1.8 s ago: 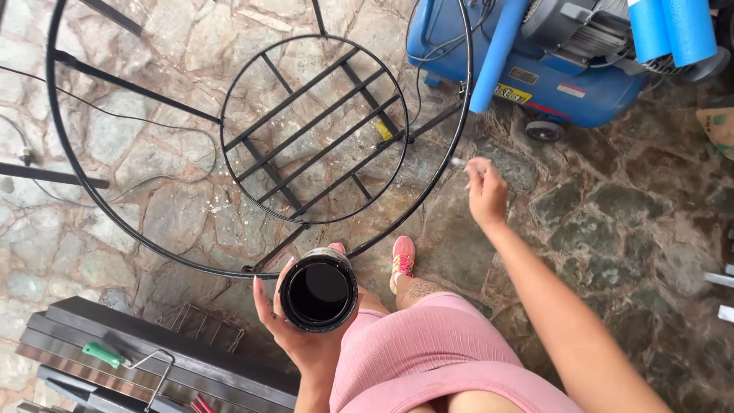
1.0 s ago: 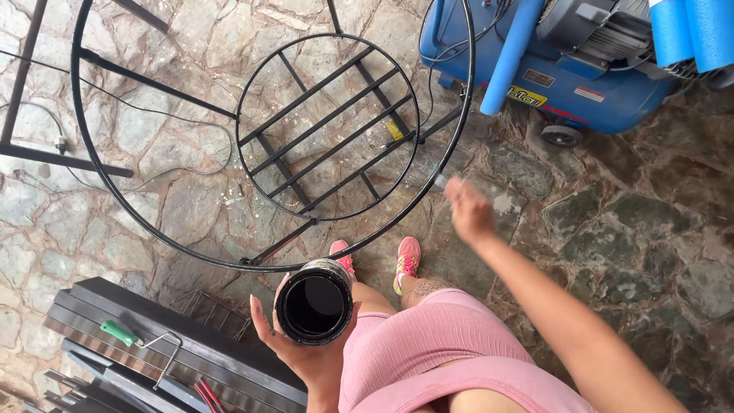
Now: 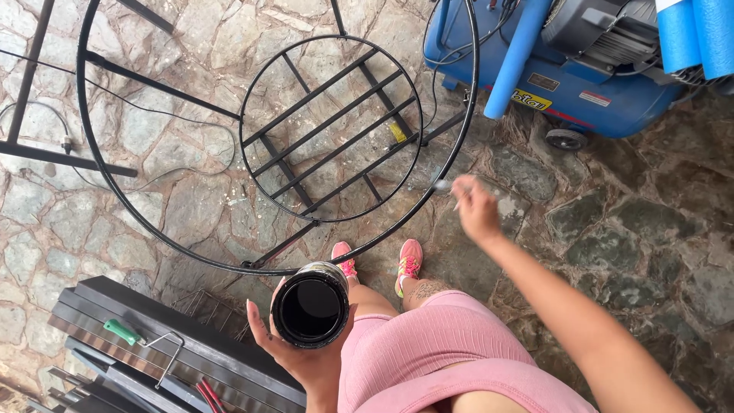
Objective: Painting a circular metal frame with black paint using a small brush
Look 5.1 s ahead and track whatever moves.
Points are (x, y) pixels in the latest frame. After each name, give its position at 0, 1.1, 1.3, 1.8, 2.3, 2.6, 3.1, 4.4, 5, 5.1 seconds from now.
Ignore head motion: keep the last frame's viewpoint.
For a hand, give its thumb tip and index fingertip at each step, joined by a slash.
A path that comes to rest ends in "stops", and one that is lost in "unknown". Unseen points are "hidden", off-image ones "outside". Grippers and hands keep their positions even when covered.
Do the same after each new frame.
open can of black paint: (311, 306) (338, 299) (326, 300) (309, 298) (311, 278) (365, 244) (441, 239) (404, 295) stops
small paintbrush: (450, 187) (374, 297) (356, 296) (357, 280) (380, 235) (416, 191) (491, 144) (467, 147) (465, 145) (477, 112)
left hand: (350, 310)/(250, 308) (364, 306)/(279, 293) (347, 304)/(268, 296) (333, 301)/(249, 289) (350, 287)/(247, 268) (401, 250)/(298, 243) (480, 245)/(375, 247) (439, 275)/(353, 321) (438, 273)/(352, 324) (436, 276)/(351, 329)
right hand: (456, 184)/(454, 183) (376, 294)/(381, 290) (357, 293)/(365, 290) (362, 274)/(366, 272) (394, 213)/(383, 216) (430, 164)/(423, 180) (509, 123)/(506, 141) (477, 144)/(473, 146) (475, 139)/(472, 140) (485, 106)/(482, 110)

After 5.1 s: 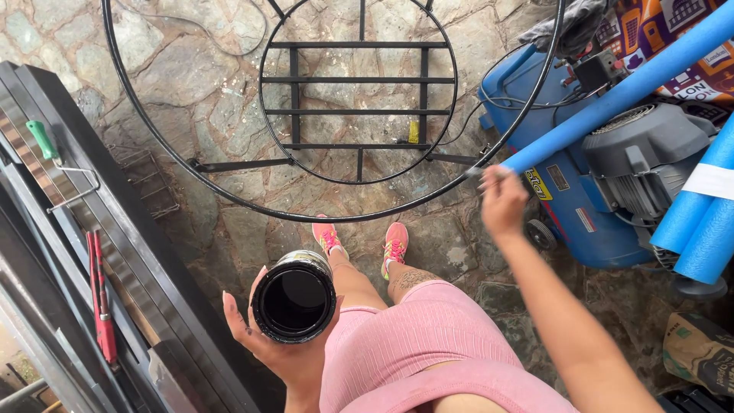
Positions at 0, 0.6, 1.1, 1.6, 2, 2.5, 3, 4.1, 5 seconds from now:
open can of black paint: (295, 299) (295, 308) (301, 309) (295, 331) (290, 361) outside outside (551, 343) (474, 257)
small paintbrush: (481, 172) (415, 213) (473, 177) (418, 198) (434, 196) outside outside (544, 233) (537, 175)
left hand: (338, 297)/(227, 298) (337, 303)/(228, 309) (344, 306)/(234, 312) (341, 326)/(224, 341) (334, 354)/(221, 373) outside outside (589, 337)/(475, 355) (517, 266)/(416, 250)
right hand: (490, 173)/(486, 173) (422, 216)/(420, 212) (473, 182)/(472, 180) (435, 193)/(431, 184) (457, 191)/(454, 189) outside outside (569, 205)/(554, 213) (587, 151)/(563, 153)

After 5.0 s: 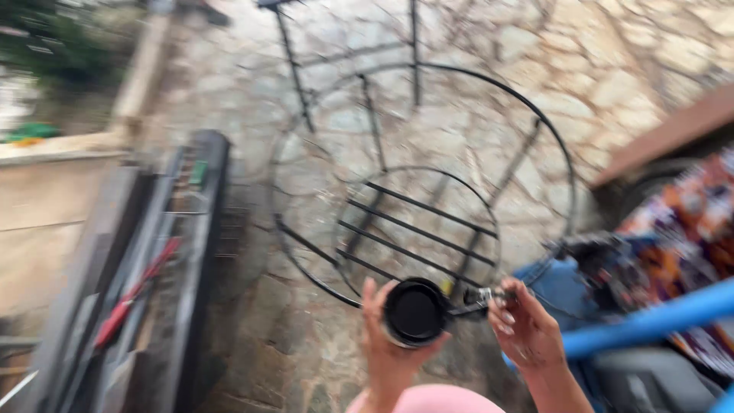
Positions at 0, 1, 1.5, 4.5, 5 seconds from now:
open can of black paint: (414, 312) (359, 315) (357, 332) hidden hidden
small paintbrush: (486, 296) (522, 299) (501, 305) (262, 278) (203, 164)
left hand: (442, 336)/(379, 288) (388, 334)/(328, 293) (390, 348)/(318, 310) unknown
right hand: (523, 292)/(506, 287) (527, 297)/(527, 300) (507, 309)/(509, 308) (274, 269)/(272, 271) (214, 155)/(211, 158)

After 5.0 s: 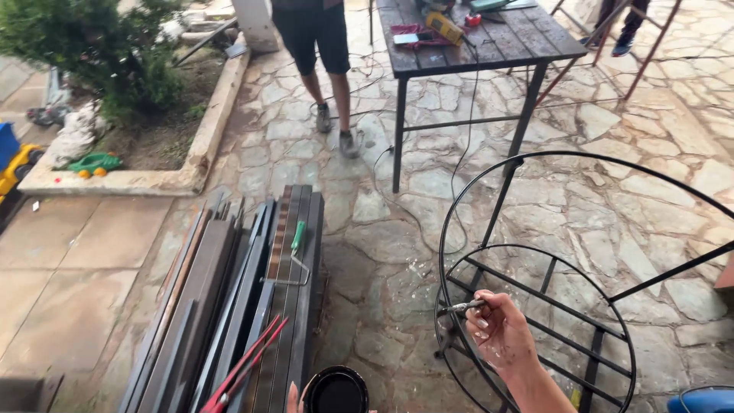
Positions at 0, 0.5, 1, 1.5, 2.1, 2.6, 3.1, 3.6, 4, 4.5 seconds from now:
open can of black paint: hidden (335, 209) (409, 94) (448, 66) (492, 63) (541, 47) (567, 62) (593, 69) (641, 67) (702, 46)
small paintbrush: (467, 305) (440, 194) (439, 91) (464, 49) (518, 65) (559, 44) (574, 71) (578, 97) (610, 101) (706, 55)
right hand: (486, 296)/(480, 299) (459, 194)/(454, 193) (445, 92)/(446, 91) (474, 47)/(472, 48) (530, 65)/(526, 65) (567, 42)/(563, 47) (584, 73)/(578, 72) (578, 101)/(581, 103) (605, 103)/(612, 104) (709, 55)/(710, 55)

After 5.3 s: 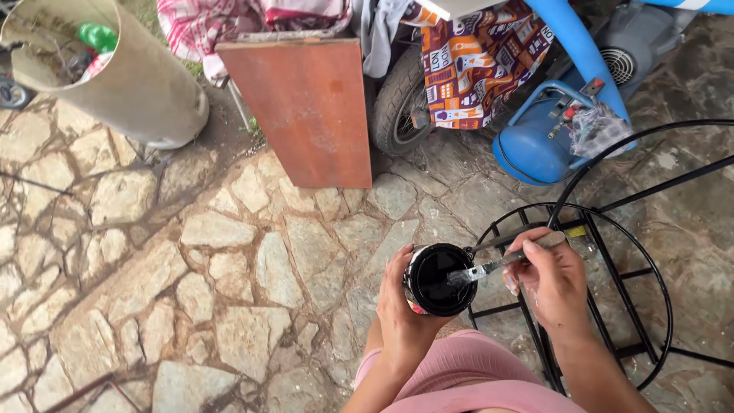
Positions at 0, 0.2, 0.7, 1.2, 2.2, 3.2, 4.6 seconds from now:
open can of black paint: (440, 280) (431, 220) (426, 119) (458, 124) (525, 56) (697, 21) (687, 34)
small paintbrush: (505, 260) (484, 211) (472, 144) (481, 177) (554, 236) (552, 202) (538, 213)
left hand: (457, 299)/(410, 257) (447, 238)/(404, 196) (424, 151)/(425, 82) (454, 151)/(473, 93) (523, 90)/(528, 25) (683, 36)/(718, 8) (661, 48)/(715, 17)
right hand: (529, 245)/(518, 250) (496, 203)/(487, 207) (502, 145)/(488, 149) (503, 188)/(493, 182) (561, 245)/(560, 246) (548, 201)/(557, 201) (537, 208)/(536, 213)

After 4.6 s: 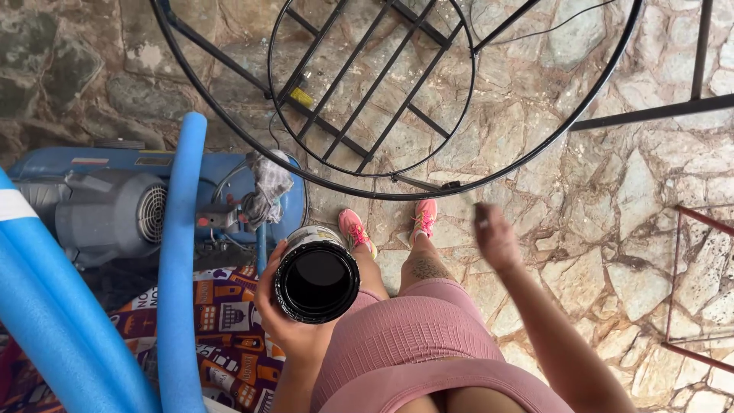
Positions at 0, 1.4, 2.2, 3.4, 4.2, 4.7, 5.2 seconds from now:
open can of black paint: (317, 278) (406, 277) (474, 268) (455, 243) (409, 223) (455, 216) (493, 227)
small paintbrush: (478, 209) (509, 192) (543, 186) (535, 275) (499, 223) (571, 243) (601, 205)
left hand: (351, 287)/(274, 266) (444, 285)/(369, 267) (510, 265)/(437, 261) (454, 255)/(421, 224) (428, 251)/(373, 185) (468, 245)/(423, 180) (511, 248)/(464, 191)
right hand: (479, 215)/(477, 210) (517, 197)/(513, 195) (555, 190)/(550, 186) (561, 281)/(552, 270) (546, 221)/(531, 217) (599, 259)/(585, 244) (663, 204)/(647, 210)

